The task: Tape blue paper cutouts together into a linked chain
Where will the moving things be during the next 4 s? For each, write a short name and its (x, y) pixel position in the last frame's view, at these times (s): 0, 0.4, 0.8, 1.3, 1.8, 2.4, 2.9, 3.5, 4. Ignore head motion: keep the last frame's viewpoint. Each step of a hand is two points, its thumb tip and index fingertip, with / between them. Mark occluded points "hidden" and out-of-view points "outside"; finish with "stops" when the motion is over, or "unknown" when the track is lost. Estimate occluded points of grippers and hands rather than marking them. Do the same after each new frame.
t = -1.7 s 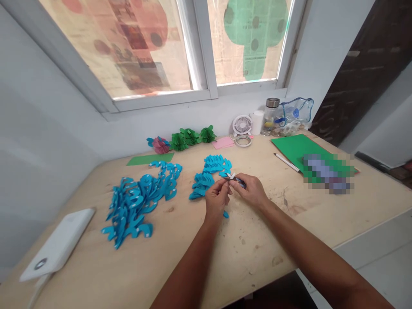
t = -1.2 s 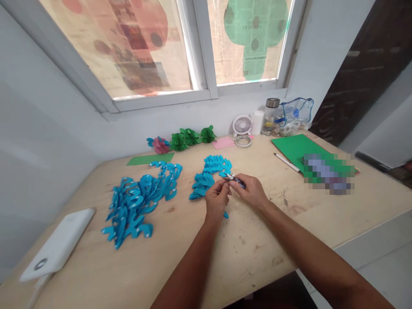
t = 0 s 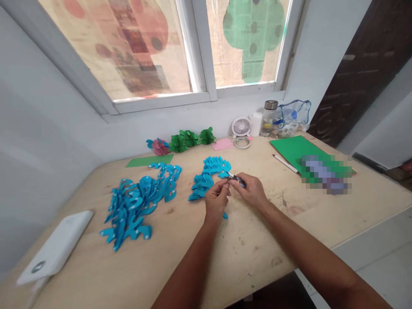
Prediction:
small thread snips: (237, 179) (236, 181) (235, 182) (235, 180) (249, 168) (246, 170) (232, 183) (225, 192) (227, 192)
blue paper cutout: (225, 215) (224, 213) (225, 214) (225, 215) (229, 215) (234, 216) (217, 221) (217, 223) (219, 224)
left hand: (229, 183)/(229, 180) (225, 182)/(224, 178) (225, 181)/(224, 178) (226, 182)/(224, 178) (242, 185)/(244, 175) (240, 183)/(240, 179) (218, 188)/(217, 186) (219, 189)/(221, 198) (222, 191)/(225, 198)
right hand: (232, 182)/(235, 185) (230, 184)/(233, 186) (230, 184)/(233, 188) (232, 182)/(236, 184) (246, 169)/(248, 171) (243, 172)/(246, 173) (229, 187)/(233, 184) (228, 189)/(226, 187) (229, 189)/(228, 191)

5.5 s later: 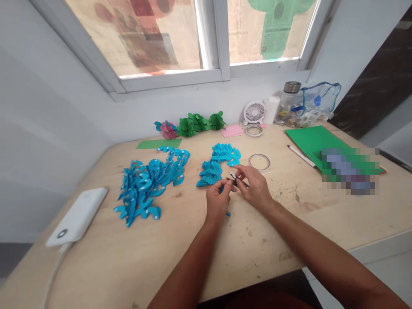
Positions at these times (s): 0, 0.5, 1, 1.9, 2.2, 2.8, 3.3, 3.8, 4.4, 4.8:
small thread snips: (237, 182) (238, 182) (237, 183) (253, 189) (271, 189) stops
blue paper cutout: (229, 214) (228, 214) (228, 214) (232, 210) (240, 204) (238, 195) (230, 200) (232, 203) (233, 191) (237, 181)
left hand: (233, 180)/(234, 189) (233, 180)/(234, 189) (233, 181)/(235, 189) (239, 181)/(240, 190) (249, 173)/(250, 180) (237, 163)/(243, 167) (222, 168)/(234, 164) (225, 169)/(238, 166) (235, 176)/(238, 169) (241, 181)/(232, 164)
right hand: (240, 180)/(232, 168) (240, 179)/(233, 167) (241, 178)/(237, 165) (250, 170)/(249, 157) (265, 158)/(269, 149) (259, 162)/(263, 150) (239, 182)/(234, 162) (240, 188)/(227, 168) (247, 177)/(241, 156) (244, 173)/(243, 156)

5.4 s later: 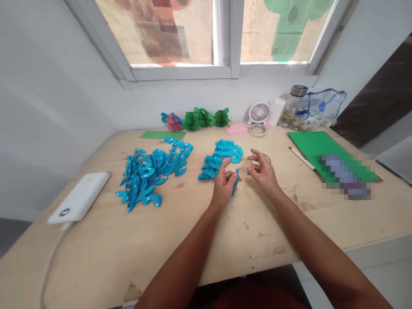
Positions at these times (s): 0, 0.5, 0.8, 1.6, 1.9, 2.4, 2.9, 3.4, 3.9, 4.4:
left hand: (238, 174)/(232, 159) (238, 173)/(229, 162) (240, 175)/(233, 162) (241, 175)/(235, 162) (241, 175)/(236, 162) (243, 178)/(237, 162) (241, 176)/(237, 165) (244, 177)/(241, 181) (240, 173)/(240, 176) (239, 173)/(238, 177)

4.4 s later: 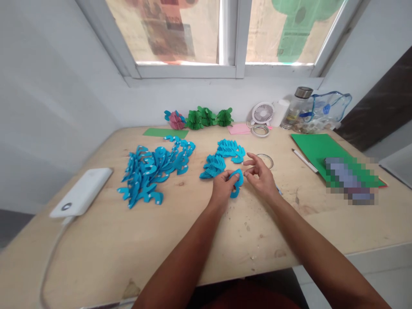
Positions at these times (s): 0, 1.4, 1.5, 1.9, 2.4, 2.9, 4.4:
blue paper cutout: (237, 182) (234, 181) (234, 181) (232, 181) (232, 179) (240, 183) (232, 170)
left hand: (242, 174)/(240, 177) (236, 172)/(237, 172) (236, 172)/(236, 172) (233, 171)/(232, 174) (231, 172)/(232, 173) (243, 174)/(242, 175) (233, 167)/(232, 169)
right hand: (245, 173)/(247, 153) (242, 178)/(240, 158) (242, 178)/(239, 159) (241, 180)/(236, 160) (242, 180)/(236, 161) (245, 174)/(246, 157) (239, 178)/(234, 178)

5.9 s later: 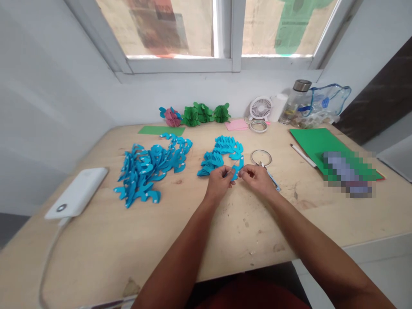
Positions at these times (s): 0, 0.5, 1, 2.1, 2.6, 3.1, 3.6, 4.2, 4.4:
right hand: (241, 174)/(240, 179) (242, 176)/(241, 180) (242, 176)/(241, 180) (240, 177)/(240, 179) (240, 173)/(242, 172) (245, 167)/(243, 171) (248, 165)/(243, 169) (240, 173)/(234, 172) (239, 175)/(233, 171)

